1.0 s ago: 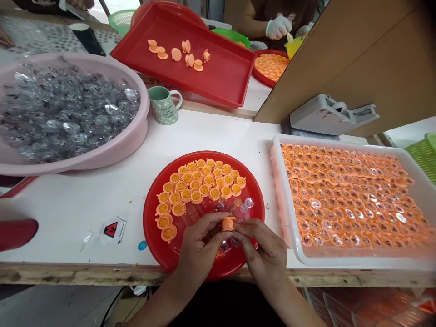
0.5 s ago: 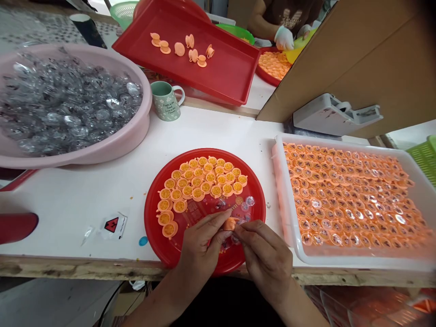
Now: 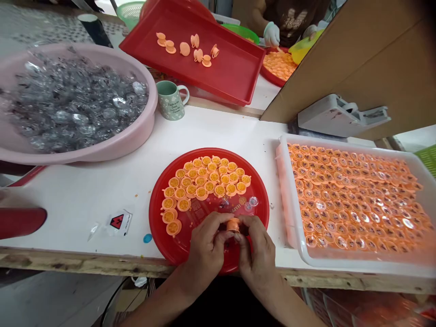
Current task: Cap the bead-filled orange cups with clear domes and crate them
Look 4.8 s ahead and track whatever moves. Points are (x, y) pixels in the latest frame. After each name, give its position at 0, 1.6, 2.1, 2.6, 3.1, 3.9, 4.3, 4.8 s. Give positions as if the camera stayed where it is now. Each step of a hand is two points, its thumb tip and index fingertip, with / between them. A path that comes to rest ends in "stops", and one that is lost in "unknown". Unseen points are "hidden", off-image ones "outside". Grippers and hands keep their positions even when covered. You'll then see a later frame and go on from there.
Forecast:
orange bead-filled cup: (184, 204) (214, 216) (210, 218) (204, 213) (213, 218) (222, 215) (224, 218) (225, 223)
clear plastic dome: hidden hidden (223, 210) (226, 213) (230, 220) (225, 216) (224, 222) (226, 226)
left hand: (229, 228)/(237, 221) (219, 217)/(211, 210) (214, 212)/(214, 208) (205, 206)/(207, 203) (214, 209)/(216, 208) (226, 219)/(229, 209) (223, 227)/(228, 209) (220, 228)/(231, 211)
right hand: (243, 234)/(236, 223) (286, 209)/(285, 209) (229, 211)/(221, 212) (225, 217)/(226, 215) (231, 221)/(230, 216) (228, 219)/(231, 218) (231, 223)/(230, 213) (229, 230)/(231, 222)

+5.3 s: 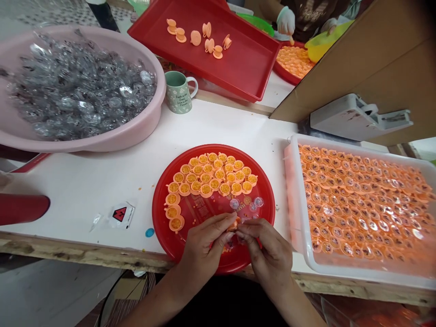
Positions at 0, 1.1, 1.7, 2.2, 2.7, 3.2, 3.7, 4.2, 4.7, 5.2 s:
orange bead-filled cup: (235, 223) (221, 220) hidden hidden hidden hidden hidden hidden hidden hidden
orange bead-filled cup: (176, 223) (176, 223) (197, 219) (214, 215) (212, 214) (215, 233) (219, 229) (199, 225) (198, 230) (206, 238)
clear plastic dome: (235, 227) (221, 224) hidden hidden hidden hidden hidden hidden hidden hidden
left hand: (231, 231)/(240, 217) (213, 227)/(217, 213) unknown
right hand: (247, 233)/(238, 232) (234, 223)/(233, 218) unknown

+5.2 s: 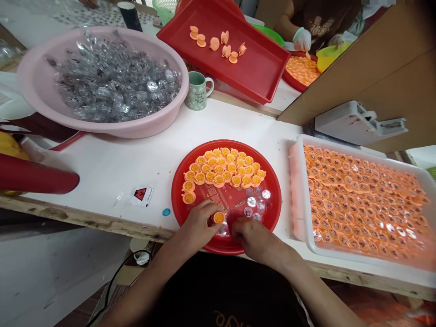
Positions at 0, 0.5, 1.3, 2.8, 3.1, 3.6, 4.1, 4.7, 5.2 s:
orange bead-filled cup: (218, 217) (218, 217) (224, 216) (224, 215) (208, 209) (201, 206) (214, 209) (224, 207) (228, 198)
left hand: (220, 221)/(226, 217) (220, 222)/(226, 214) (224, 221)/(230, 214) (228, 223)/(229, 210) (212, 212)/(214, 203) (204, 209)/(208, 197) (218, 210)/(221, 204) (226, 210)/(228, 202) (234, 200)/(233, 194)
right hand: (246, 238)/(237, 245) (248, 239)/(240, 247) (246, 222)/(238, 224) (231, 220)/(230, 220) (225, 205)/(217, 206) (217, 204)/(211, 203) (225, 208)/(222, 211) (252, 193)/(248, 191) (254, 202)/(246, 196)

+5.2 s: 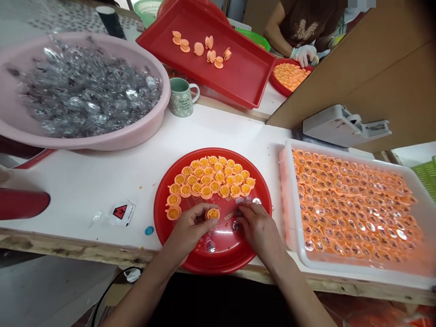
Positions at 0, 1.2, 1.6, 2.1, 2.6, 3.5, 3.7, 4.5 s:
orange bead-filled cup: (213, 214) (226, 216) (226, 215) (227, 212) (231, 211) (235, 213) (238, 214) (237, 217)
left hand: (220, 216)/(219, 209) (232, 219)/(232, 212) (232, 222)/(233, 210) (229, 214)/(229, 206) (229, 213)/(233, 207) (234, 223)/(237, 220) (236, 223)/(241, 218) (236, 227)/(241, 222)
right hand: (243, 215)/(235, 208) (244, 215)/(242, 209) (239, 218)/(239, 216) (240, 219)/(239, 218) (237, 214)/(238, 214) (247, 226)/(239, 223) (249, 227)/(240, 222) (248, 227)/(242, 227)

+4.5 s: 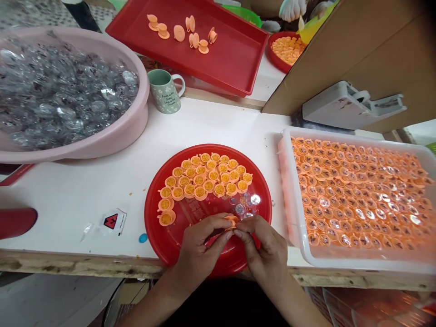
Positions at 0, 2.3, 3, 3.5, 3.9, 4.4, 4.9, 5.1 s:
orange bead-filled cup: (166, 218) (193, 220) (186, 225) (207, 220) (215, 219) (218, 218) stops
clear plastic dome: hidden hidden hidden (229, 235) (234, 231) (234, 228) (230, 225) (230, 225)
left hand: (230, 233)/(236, 227) (200, 222)/(193, 211) (197, 228)/(195, 213) (214, 227)/(213, 207) (224, 225)/(221, 208) (222, 214)/(223, 204) stops
right hand: (244, 231)/(236, 233) (343, 212)/(341, 204) (223, 255)/(208, 249) (232, 234)/(231, 227) (239, 231)/(240, 222) (242, 227)/(241, 218) (235, 220)/(238, 220) (233, 222)/(234, 220)

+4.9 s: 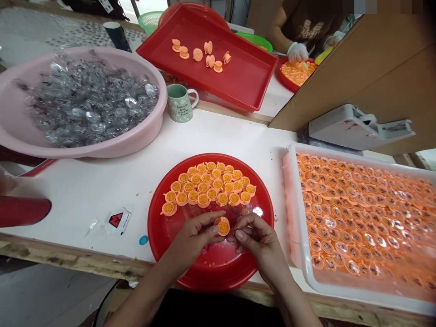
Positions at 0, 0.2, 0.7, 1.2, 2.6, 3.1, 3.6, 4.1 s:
orange bead-filled cup: (222, 226) (222, 226) (226, 229) (231, 229) (333, 206) hidden hidden hidden
orange bead-filled cup: (169, 208) (169, 208) (169, 208) (169, 208) hidden hidden (204, 223) (207, 226)
clear plastic dome: (232, 235) (231, 235) (228, 232) (231, 232) (333, 206) hidden hidden hidden
left hand: (224, 224)/(228, 212) (224, 224)/(227, 214) (226, 227)/(230, 215) (230, 234)/(239, 218) unknown
right hand: (237, 231)/(240, 231) (234, 232)/(236, 230) (231, 231)/(234, 231) (238, 231)/(237, 232) (347, 204)/(334, 206) unknown

